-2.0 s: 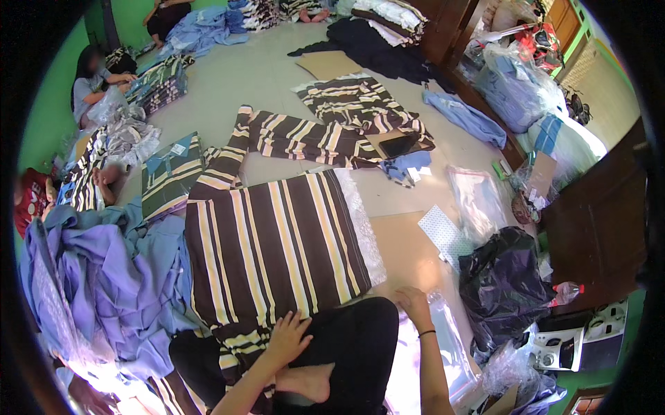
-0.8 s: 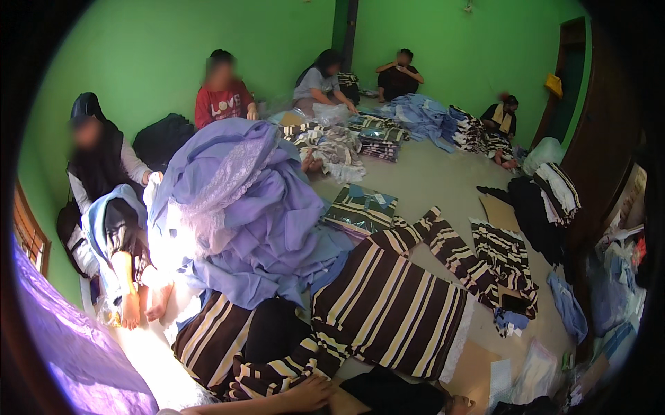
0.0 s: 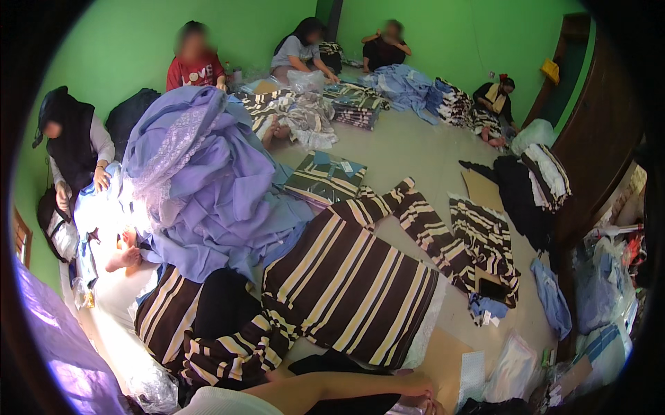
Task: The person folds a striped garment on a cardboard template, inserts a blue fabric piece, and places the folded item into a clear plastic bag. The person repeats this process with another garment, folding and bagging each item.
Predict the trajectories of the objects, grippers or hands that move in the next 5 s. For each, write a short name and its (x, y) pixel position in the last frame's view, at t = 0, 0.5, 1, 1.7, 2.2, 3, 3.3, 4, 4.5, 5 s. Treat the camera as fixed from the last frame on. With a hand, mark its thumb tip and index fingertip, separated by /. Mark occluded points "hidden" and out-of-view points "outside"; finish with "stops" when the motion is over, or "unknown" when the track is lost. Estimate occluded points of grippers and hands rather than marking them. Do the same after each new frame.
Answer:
brown striped shirt with white lace hem: (351, 285) (351, 285) (351, 285) (338, 305) (377, 301) (373, 310) (367, 310) (370, 308) (369, 301) (371, 291)
brown cardboard folding template: (443, 365) (443, 365) (437, 371) (374, 258) (330, 274) (326, 285) (326, 285) (326, 285) (326, 285) (329, 278)
left hand: (424, 398)/(426, 397) (437, 385)/(440, 384) outside (275, 281)/(268, 279) (273, 280)/(271, 284) (308, 232)/(308, 229) (316, 229)/(314, 227) (334, 226)/(332, 225) (331, 216)/(333, 207) (283, 309)/(284, 293)
right hand: (433, 404)/(434, 403) outside outside (343, 295)/(343, 267) (317, 324)/(326, 301) (435, 294)/(443, 283) (435, 282)/(439, 279) (439, 286)/(443, 283) (445, 279)/(448, 281) (330, 323)/(336, 302)

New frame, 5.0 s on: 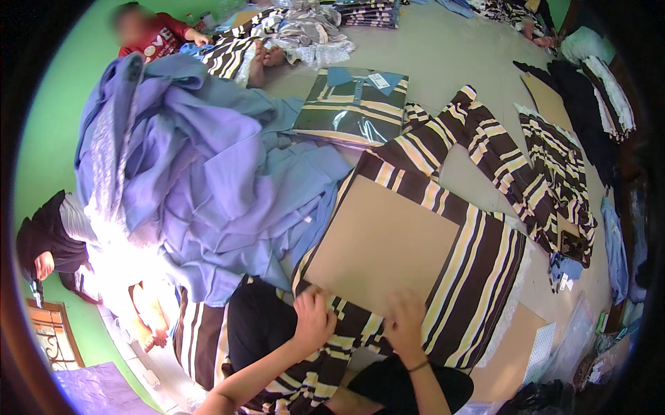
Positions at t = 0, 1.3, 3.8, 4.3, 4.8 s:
brown striped shirt with white lace hem: (442, 268) (448, 269) (438, 279) (435, 289) (433, 306)
brown cardboard folding template: (382, 246) (384, 247) (415, 259) stops
left hand: (328, 310)/(325, 290) (335, 209)/(331, 202) (298, 271)/(290, 253) (333, 282)/(357, 257) (340, 273)/(352, 243)
right hand: (390, 316)/(397, 289) (357, 302)/(357, 280) unknown

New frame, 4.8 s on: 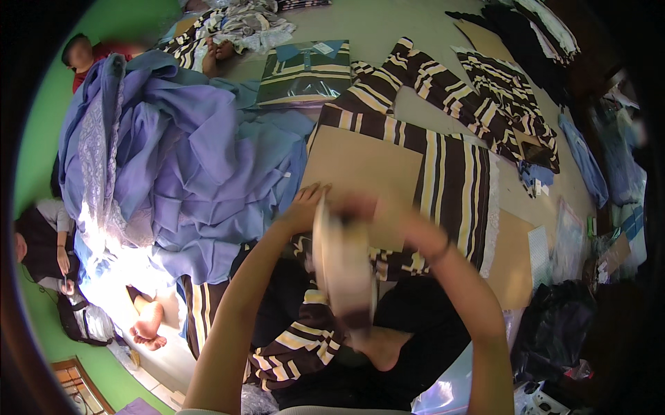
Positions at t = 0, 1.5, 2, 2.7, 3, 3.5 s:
brown striped shirt with white lace hem: (421, 213) (413, 218) (413, 218) (402, 201) (393, 206) (383, 196)
left hand: (328, 221)/(332, 190) (311, 224)/(292, 197) (312, 215)/(294, 196) (308, 209)/(301, 202) (307, 214)/(302, 208) (305, 212)/(297, 208)

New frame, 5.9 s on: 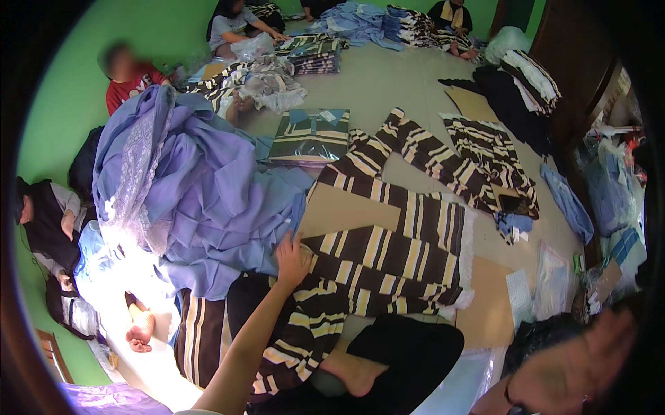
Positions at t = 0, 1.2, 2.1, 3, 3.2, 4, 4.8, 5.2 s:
brown striped shirt with white lace hem: (384, 254) (378, 239) (377, 259) (375, 255) (373, 255) (373, 245) (379, 255) (379, 256)
left hand: (309, 254)/(298, 233) (351, 231)/(348, 212) (293, 213)/(302, 210) (313, 197)/(308, 193) (312, 194)/(308, 191) (310, 353)/(307, 333) (317, 356)/(313, 344) (303, 342)/(304, 336)

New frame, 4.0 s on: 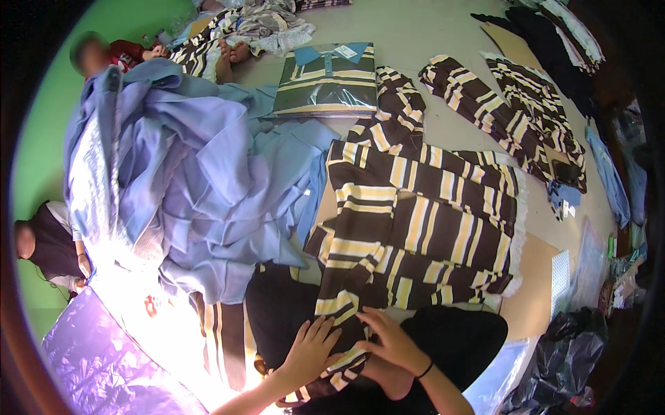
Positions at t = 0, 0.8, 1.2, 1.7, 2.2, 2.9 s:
brown striped shirt with white lace hem: (418, 223) (429, 248) (429, 252) (431, 259) (429, 247) (420, 219)
left hand: (343, 356)/(339, 334) (352, 365)/(347, 352) (336, 357)/(336, 350) (329, 378)/(338, 380) (328, 366)/(340, 359) (365, 153)/(358, 153)
right hand: (361, 340)/(361, 315) (357, 370)/(362, 354) (356, 361)/(365, 353) (366, 372)/(365, 366) (363, 379)/(366, 370) (394, 137)/(399, 146)

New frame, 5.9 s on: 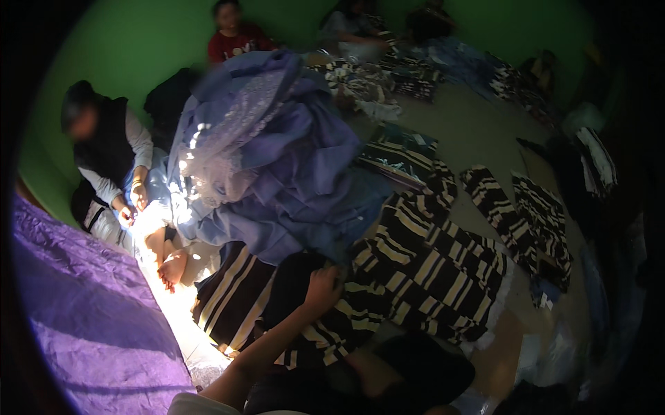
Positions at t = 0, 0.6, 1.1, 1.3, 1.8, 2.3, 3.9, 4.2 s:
brown striped shirt with white lace hem: (428, 268) (425, 273) (423, 275) (429, 277) (407, 265) (409, 261) stops
left hand: (342, 284)/(343, 271) (444, 335)/(451, 329) (467, 339)/(469, 333) (472, 328)/(472, 326) (370, 276)/(361, 274) (359, 249)/(355, 242) (401, 288)/(404, 284) (410, 291)/(405, 281)

